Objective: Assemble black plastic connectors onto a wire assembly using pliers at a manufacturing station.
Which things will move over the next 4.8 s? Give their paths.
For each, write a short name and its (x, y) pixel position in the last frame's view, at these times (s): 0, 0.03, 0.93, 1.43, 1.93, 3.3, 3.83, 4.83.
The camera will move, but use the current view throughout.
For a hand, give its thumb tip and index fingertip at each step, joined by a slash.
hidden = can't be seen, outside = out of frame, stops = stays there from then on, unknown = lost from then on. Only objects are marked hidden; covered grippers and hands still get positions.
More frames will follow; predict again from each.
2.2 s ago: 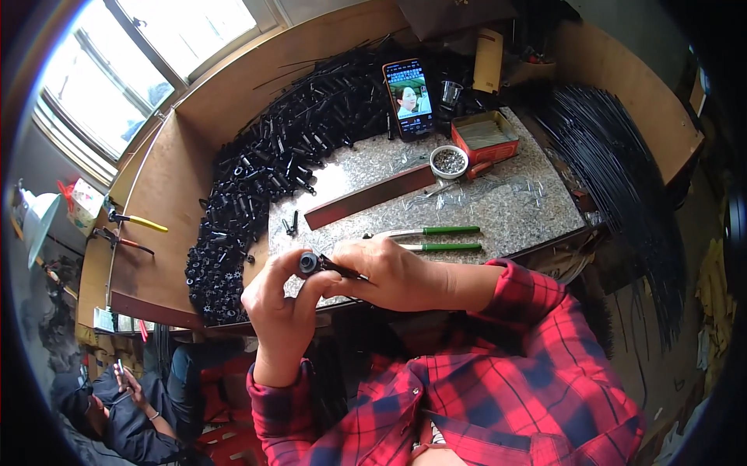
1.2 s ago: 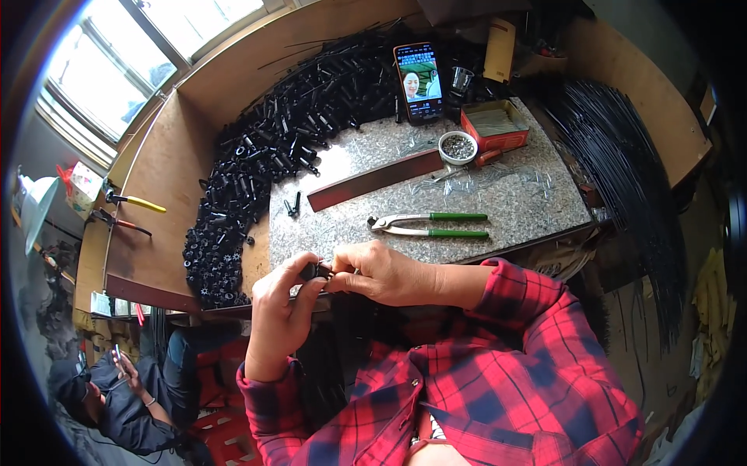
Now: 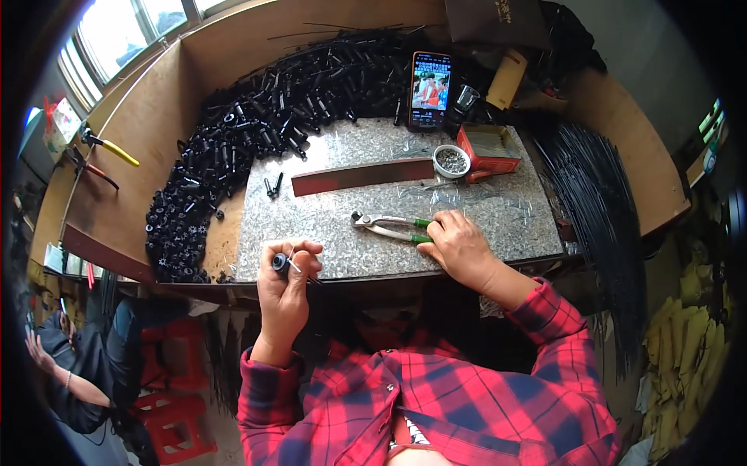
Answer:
black rib assembly with plastic connector: (281, 262) (283, 263) (319, 281) (333, 278) (318, 285) (332, 300) (333, 298) (315, 308)
green-handled pliers: (409, 228) (408, 229) (417, 235) (408, 245) (402, 274) (406, 316) (395, 299) (445, 158)
left hand: (300, 257)/(296, 255) (305, 257)/(299, 256) (369, 297)/(324, 248) (385, 282)/(338, 244) (373, 293)/(339, 267) (373, 340)/(356, 293) (376, 333)/(354, 276) (353, 334)/(320, 265)
right hand: (423, 249)/(434, 231) (422, 248)/(433, 231) (432, 241)/(449, 227) (429, 239)/(439, 225) (427, 279)/(442, 263) (437, 338)/(439, 328) (438, 310)/(407, 291) (465, 169)/(464, 160)

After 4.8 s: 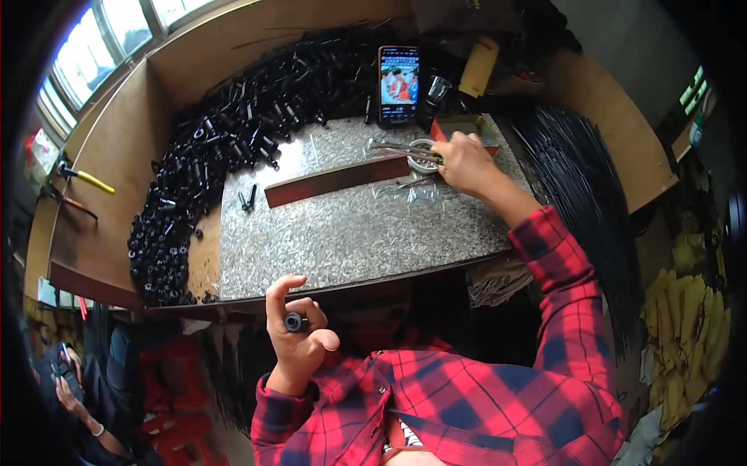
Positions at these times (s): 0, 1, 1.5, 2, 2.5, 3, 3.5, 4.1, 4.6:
black rib assembly with plastic connector: (295, 322) (298, 319) (300, 312) (300, 314) (300, 316) (287, 315) (253, 315) (279, 309) (279, 304)
green-handled pliers: (418, 153) (396, 139) (311, 303) (311, 315) (313, 340) (293, 265) (350, 295) (358, 289) (358, 288)
left hand: (336, 345)/(297, 277) (348, 334)/(299, 275) (348, 323)/(293, 265) (350, 326)/(298, 265) (344, 312)/(296, 267) (324, 337)/(278, 265) (303, 327)/(263, 271) (334, 309)/(283, 269) (332, 304)/(280, 267)
right hand: (441, 162)/(439, 152) (412, 155)/(417, 147) (328, 307)/(322, 294) (328, 316)/(321, 300) (325, 320)/(324, 305) (302, 318)/(304, 302) (377, 302)/(332, 273) (385, 283)/(337, 263) (392, 288)/(339, 264)

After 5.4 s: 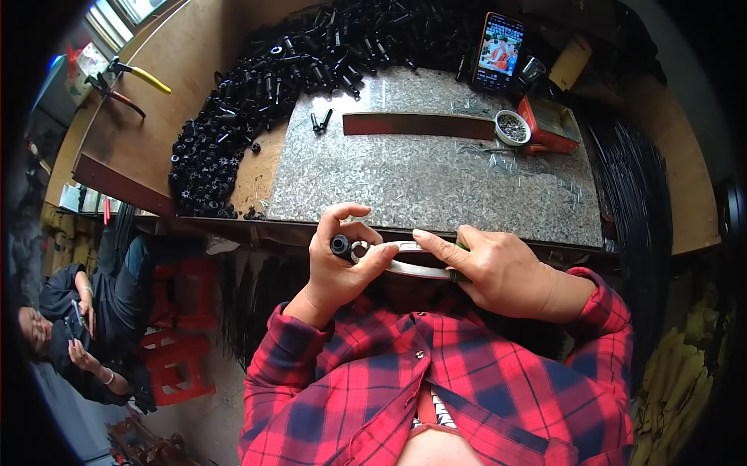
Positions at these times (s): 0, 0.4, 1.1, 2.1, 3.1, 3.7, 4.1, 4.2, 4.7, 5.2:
black rib assembly with plastic connector: (341, 245) (170, 276) hidden hidden hidden hidden hidden hidden hidden hidden
green-handled pliers: (418, 260) (453, 193) (445, 171) (447, 178) stops
bundle of black umbrella ribs: hidden hidden hidden hidden (648, 177) (690, 128) (617, 58) (572, 43) (364, 83) (270, 98)
left hand: (391, 247)/(366, 210) (72, 298)/(98, 233) (243, 263)/(238, 254) (351, 266)/(354, 254) (374, 284)/(376, 266) (387, 286)/(389, 264) (429, 210)/(413, 144) (455, 175)/(396, 72) (410, 108)/(303, 50) (272, 79)/(253, 65)
right hand: (459, 273)/(420, 233) (468, 225)/(454, 174) (469, 191)/(461, 156) (615, 209)/(626, 206) (649, 177)/(652, 183) (694, 146)/(696, 155) (658, 107)/(666, 115) (629, 100)/(639, 99) (452, 101)/(447, 68) (406, 184)/(396, 142)

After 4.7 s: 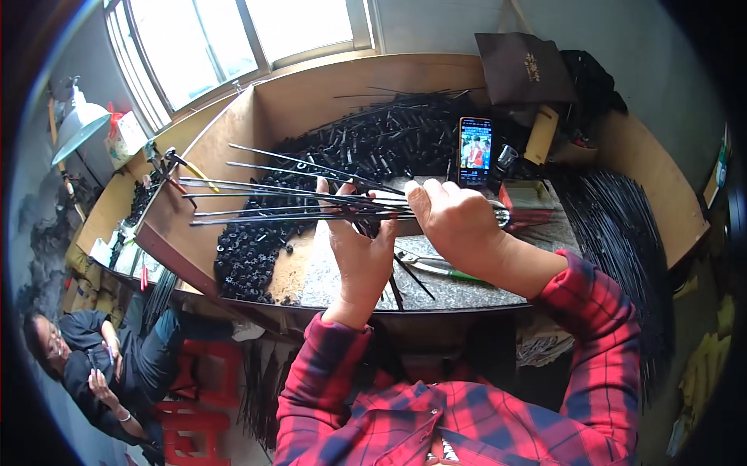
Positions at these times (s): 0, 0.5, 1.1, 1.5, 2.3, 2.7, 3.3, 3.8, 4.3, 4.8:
green-handled pliers: (441, 267) (441, 268) (441, 269) (466, 268) (497, 261) stops
bundle of black umbrella ribs: (368, 205) (306, 215) (306, 220) (322, 215) (384, 240) (397, 292) (414, 284) (411, 276) stops
single black umbrella rib: hidden hidden hidden hidden hidden hidden (419, 329) (452, 306) (624, 175) hidden
left hand: (400, 219)/(326, 181) (306, 200)/(291, 188) (318, 214)/(322, 203) (334, 203)/(337, 192) (404, 243)/(417, 231) (419, 330)/(423, 276) (420, 329)/(430, 288) (425, 327)/(428, 282) (421, 326)/(424, 284) (422, 329)/(421, 277)
right hand: (427, 210)/(420, 188) (402, 273)/(393, 244) (450, 275)/(458, 260) (478, 277)/(486, 266) (434, 330)/(438, 339) (424, 345)/(423, 336) (431, 330)/(434, 319) (449, 320)/(458, 314) (612, 196)/(606, 199) (589, 241)/(597, 237)

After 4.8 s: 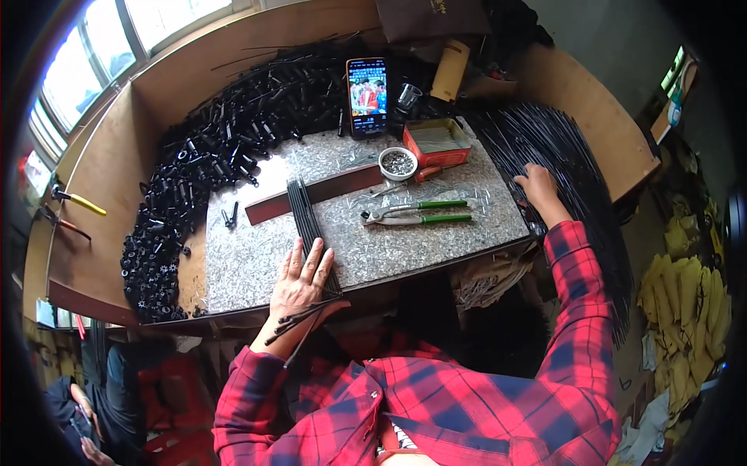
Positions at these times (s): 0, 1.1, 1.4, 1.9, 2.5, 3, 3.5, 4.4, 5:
right hand: (521, 178)/(530, 173) (445, 147)/(443, 138) (451, 145)/(455, 137) (378, 148)/(362, 139) (346, 173)/(339, 172) (345, 171)/(331, 168) (344, 167)/(340, 167) (336, 172)/(332, 172) (324, 174)/(324, 168)

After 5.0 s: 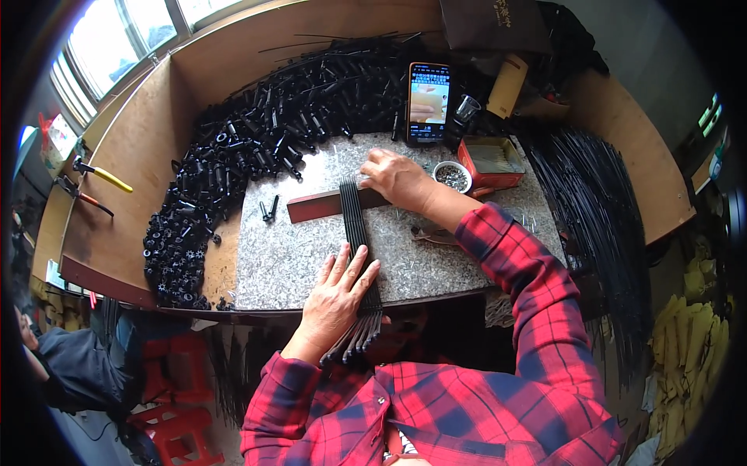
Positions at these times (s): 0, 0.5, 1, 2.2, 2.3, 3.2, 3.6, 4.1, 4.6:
thin metal wire: hidden hidden hidden (366, 176) (365, 176) (354, 179) stops
right hand: (369, 181)/(369, 174) (499, 165)/(496, 160) (495, 151)/(495, 147) (387, 180)/(379, 176) (386, 179)/(379, 177) (374, 180)/(364, 176) (372, 177)/(360, 174) (373, 179)/(359, 175) (379, 175)/(356, 172)

